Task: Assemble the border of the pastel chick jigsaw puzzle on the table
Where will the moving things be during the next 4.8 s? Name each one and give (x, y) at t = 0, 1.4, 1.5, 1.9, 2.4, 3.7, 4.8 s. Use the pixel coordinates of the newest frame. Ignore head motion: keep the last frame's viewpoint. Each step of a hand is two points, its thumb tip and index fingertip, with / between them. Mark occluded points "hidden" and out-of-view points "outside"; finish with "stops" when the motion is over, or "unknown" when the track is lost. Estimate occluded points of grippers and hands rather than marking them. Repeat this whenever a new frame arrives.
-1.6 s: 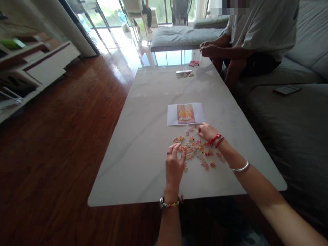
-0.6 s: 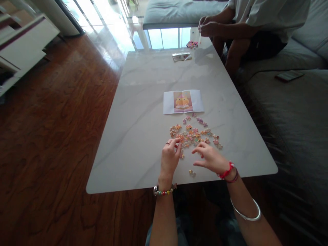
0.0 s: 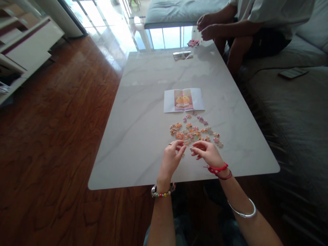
beige jigsaw edge piece: (192, 150) (184, 158) (184, 157) (182, 156) (182, 155) (200, 152) (203, 150)
left hand: (185, 148)/(185, 144) (176, 153)/(180, 149) (176, 154)/(180, 150) (179, 154)/(182, 152) (178, 154)/(181, 154) (200, 156)/(201, 153) (198, 155)/(202, 151)
right hand: (191, 150)/(191, 148) (188, 160)/(185, 160) (187, 159)/(184, 159) (186, 158)/(183, 158) (185, 157)/(183, 158) (202, 154)/(198, 150) (206, 150)/(203, 148)

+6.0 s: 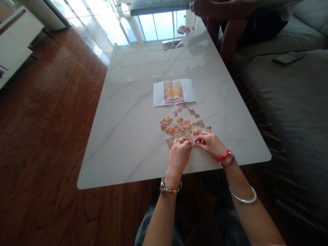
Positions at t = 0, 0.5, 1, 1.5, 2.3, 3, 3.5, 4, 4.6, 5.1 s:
beige jigsaw edge piece: (194, 144) (176, 151) (172, 150) (191, 144) (196, 142) (194, 143) hidden hidden hidden hidden
pastel multicolored jigsaw piece: hidden hidden hidden hidden hidden (209, 132) (209, 132) (210, 133) (198, 137) (195, 142)
left hand: (191, 146)/(193, 145) (165, 147)/(167, 143) (169, 148)/(171, 146) (183, 146)/(186, 141) (188, 148)/(196, 141) (186, 151)/(195, 142) (186, 153)/(195, 142) (186, 154)/(195, 142) (182, 156)/(193, 141) (182, 154)/(193, 145)
right hand: (196, 144)/(195, 144) (182, 151)/(181, 151) (175, 152)/(174, 152) (196, 145)/(195, 143) (197, 143)/(198, 141) (195, 146)/(197, 145) (197, 145)/(198, 146) (210, 137)/(209, 136) (200, 139)/(199, 137) (197, 143)/(196, 144)

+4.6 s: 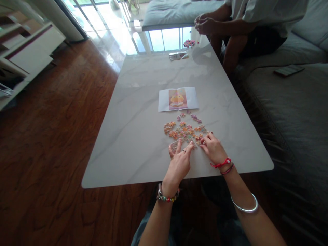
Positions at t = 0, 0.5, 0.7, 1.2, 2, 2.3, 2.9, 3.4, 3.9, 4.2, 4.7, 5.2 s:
pastel multicolored jigsaw piece: (200, 142) (197, 147) (199, 147) (180, 156) (175, 155) (176, 155) (175, 157) (176, 156) (175, 153) stops
left hand: (184, 160)/(195, 146) (184, 159)/(195, 150) (183, 157)/(194, 146) (167, 150)/(172, 147) (170, 155)/(173, 152) (170, 155)/(173, 153) (170, 154)/(174, 152) (171, 154)/(173, 152) (170, 150)/(172, 151) stops
right hand: (202, 145)/(201, 143) (199, 149)/(197, 149) (202, 148)/(201, 149) (184, 155)/(183, 156) (178, 158)/(174, 158) (179, 157)/(176, 155) (177, 155)/(178, 158) (179, 153)/(179, 157) (174, 157)/(177, 154) (175, 156)/(178, 155) (177, 155)/(177, 157) (175, 154)/(174, 155)

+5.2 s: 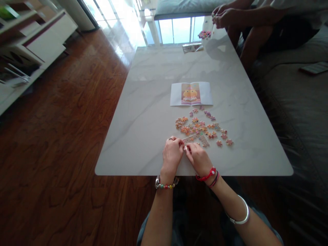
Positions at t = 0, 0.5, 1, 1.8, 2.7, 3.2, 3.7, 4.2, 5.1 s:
pastel multicolored jigsaw piece: (186, 148) (184, 145) (196, 146) (196, 146) (196, 146) (198, 149) (200, 152) (200, 153) hidden
pale pink jigsaw piece: (224, 133) (224, 133) (224, 133) (189, 146) (214, 137) (228, 143) (227, 142) hidden hidden
pink and cream jigsaw piece: (229, 142) (229, 142) (229, 142) (229, 142) hidden hidden (235, 147) (225, 142) (208, 146)
left hand: (183, 144)/(184, 146) (183, 144)/(184, 146) (182, 144)/(184, 145) (179, 147)/(185, 144) (188, 145)/(190, 143) (201, 155)/(205, 152) (199, 154)/(200, 151) (187, 147)/(187, 145) (202, 151)/(206, 145)
right hand: (187, 150)/(185, 150) (187, 146)/(183, 147) (226, 135)/(224, 134) (192, 148)/(191, 148) (215, 144)/(213, 142) (230, 145)/(229, 145) (237, 146)/(236, 147) (225, 144)/(226, 143) (209, 149)/(209, 147)

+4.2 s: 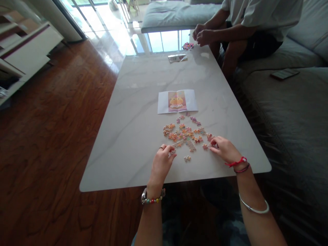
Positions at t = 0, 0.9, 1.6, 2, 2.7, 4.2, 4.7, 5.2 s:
pink and cream jigsaw piece: (211, 146) (195, 151) (196, 151) (212, 148) (211, 149) hidden hidden hidden
pink and orange jigsaw piece: hidden hidden hidden hidden (215, 141) (195, 151) (195, 153) (206, 153)
left hand: (175, 154)/(175, 152) (189, 156)/(193, 150) (188, 156)/(194, 151) (188, 157)/(194, 150) (185, 151)/(191, 144) (186, 156)/(193, 150) (187, 156)/(194, 150) (184, 154)/(193, 149)
right hand: (210, 148)/(211, 147) (195, 154)/(196, 152) (198, 152)/(198, 151) (214, 144)/(213, 142) (217, 142)/(216, 139) (198, 152)/(193, 148) (199, 151)/(195, 143) (207, 146)/(202, 143)

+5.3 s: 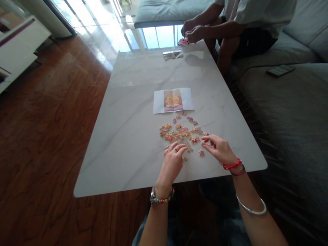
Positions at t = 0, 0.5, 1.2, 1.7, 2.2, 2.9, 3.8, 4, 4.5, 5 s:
pink jigsaw edge piece: (218, 150) (218, 150) (218, 150) (218, 150) (219, 148) (192, 152) (192, 151) (192, 152) stops
left hand: (179, 155)/(189, 149) (179, 148)/(184, 143) (187, 145)/(189, 141) (187, 144)/(187, 139) (185, 143)/(185, 137) (185, 153)/(190, 150) (184, 157)/(193, 151) (186, 159)/(194, 151) (180, 160)/(191, 151) (176, 155)/(184, 142)
right hand: (203, 148)/(199, 143) (221, 138)/(219, 136) (215, 141)/(210, 138) (228, 136)/(226, 133) (220, 150)/(218, 148) (192, 152)/(189, 153) (193, 150)/(192, 153) (193, 151)/(191, 154) (195, 159)/(190, 154) (206, 140)/(201, 138)

